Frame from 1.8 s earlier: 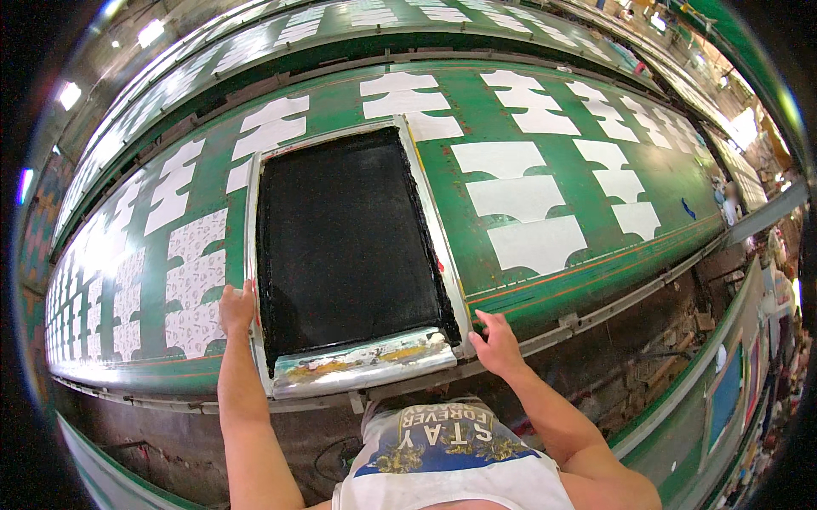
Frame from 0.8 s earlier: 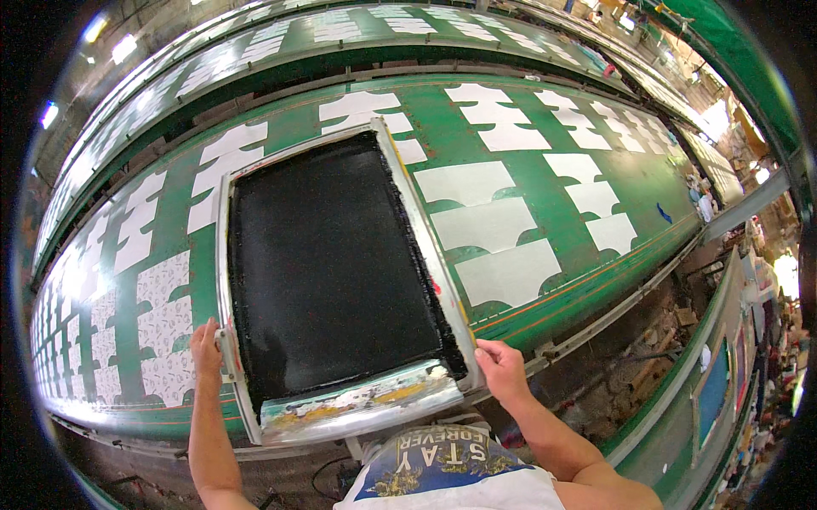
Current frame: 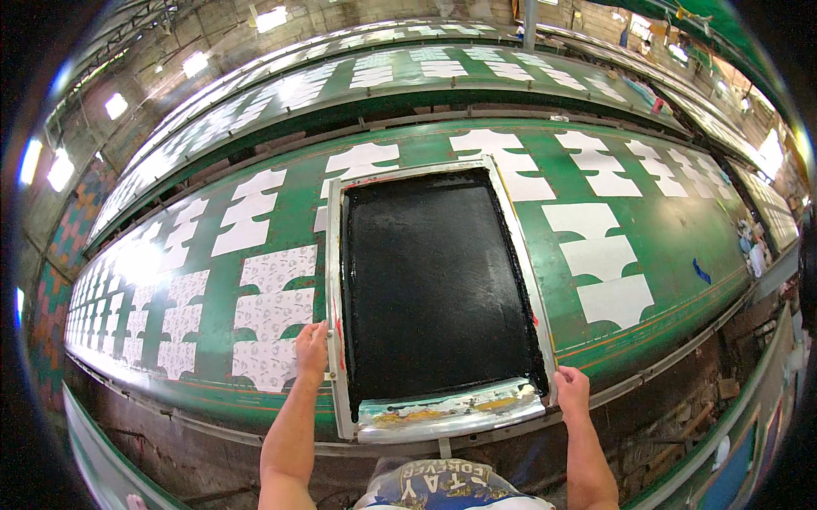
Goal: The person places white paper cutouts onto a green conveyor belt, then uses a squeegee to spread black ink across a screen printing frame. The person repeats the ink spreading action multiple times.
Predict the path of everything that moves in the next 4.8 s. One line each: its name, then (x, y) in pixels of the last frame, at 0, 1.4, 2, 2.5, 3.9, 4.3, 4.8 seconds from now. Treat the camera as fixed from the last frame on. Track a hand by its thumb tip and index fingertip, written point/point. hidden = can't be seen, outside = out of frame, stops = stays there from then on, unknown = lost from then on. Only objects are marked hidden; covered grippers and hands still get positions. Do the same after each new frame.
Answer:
metal screen printing frame with black mesh: (434, 291) (437, 298) (436, 299) (441, 295) (446, 309) (448, 308) (451, 302)
paint-stained metal squeegee: (449, 412) (462, 405) (473, 394) (445, 265) (463, 348) (467, 405) (473, 413)
left hand: (322, 322)/(327, 332) (365, 324)/(351, 326) (359, 319)/(354, 325) (349, 325)/(348, 333) (346, 325)/(345, 335) (348, 315)/(346, 323) (337, 318)/(330, 323)
right hand: (555, 374)/(557, 369) (502, 414)/(485, 404) (490, 403)/(475, 392) (466, 269)/(458, 265) (476, 347)/(463, 339) (485, 414)/(469, 402) (503, 430)/(499, 405)

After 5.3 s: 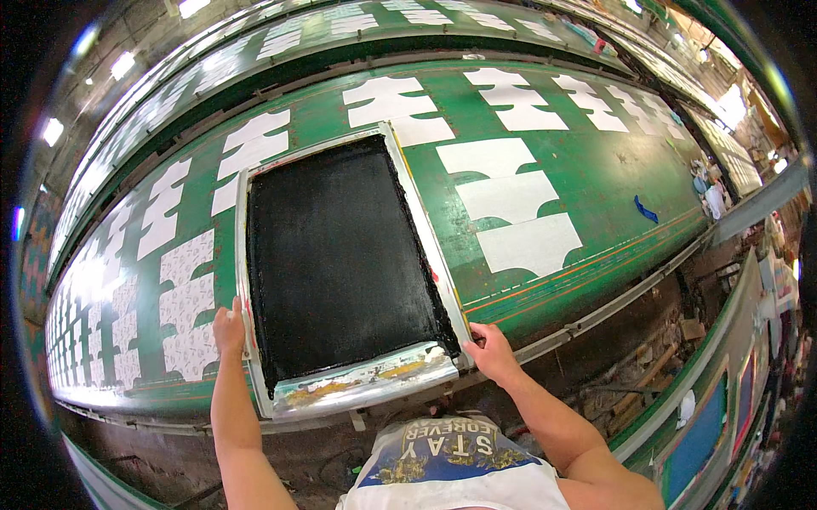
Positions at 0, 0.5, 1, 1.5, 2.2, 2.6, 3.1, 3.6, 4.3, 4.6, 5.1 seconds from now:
metal screen printing frame with black mesh: (342, 259) (343, 254) (410, 219) (501, 208) (516, 204) (508, 210) (512, 214) (514, 212) (503, 211) (505, 211) (511, 221)
paint-stained metal squeegee: (365, 381) (368, 385) (436, 348) (535, 320) (547, 312) (550, 308) (555, 300) (540, 250) (475, 130) (485, 146) (537, 240)
left hand: (236, 298)/(232, 316) (228, 304)/(236, 317) (262, 266)/(277, 278) (385, 260)/(388, 261) (427, 242)/(416, 254) (440, 242)/(420, 254) (441, 240)/(421, 250) (433, 242)/(422, 255) (433, 252)/(423, 264) (431, 253)/(421, 264) (420, 253)/(413, 256)
right hand: (463, 342)/(468, 324) (476, 337)/(477, 326) (535, 292)/(535, 282) (599, 273)/(597, 267) (611, 274)/(610, 261) (582, 318)/(574, 302) (573, 303)/(560, 293) (559, 255)/(551, 246) (490, 131)/(481, 131) (499, 146)/(491, 146) (550, 236)/(541, 233)

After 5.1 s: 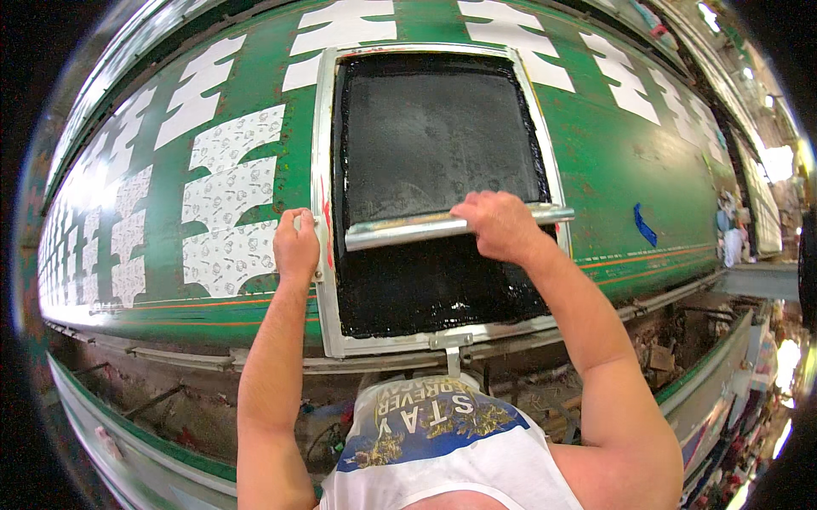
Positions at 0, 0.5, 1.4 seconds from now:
paint-stained metal squeegee: (457, 226) (462, 320) (456, 319)
left hand: (306, 212)/(304, 213) (313, 204)/(310, 205) (295, 199)/(290, 220)
right hand: (478, 225)/(464, 217) (483, 334)/(464, 313) (558, 292)/(559, 281)

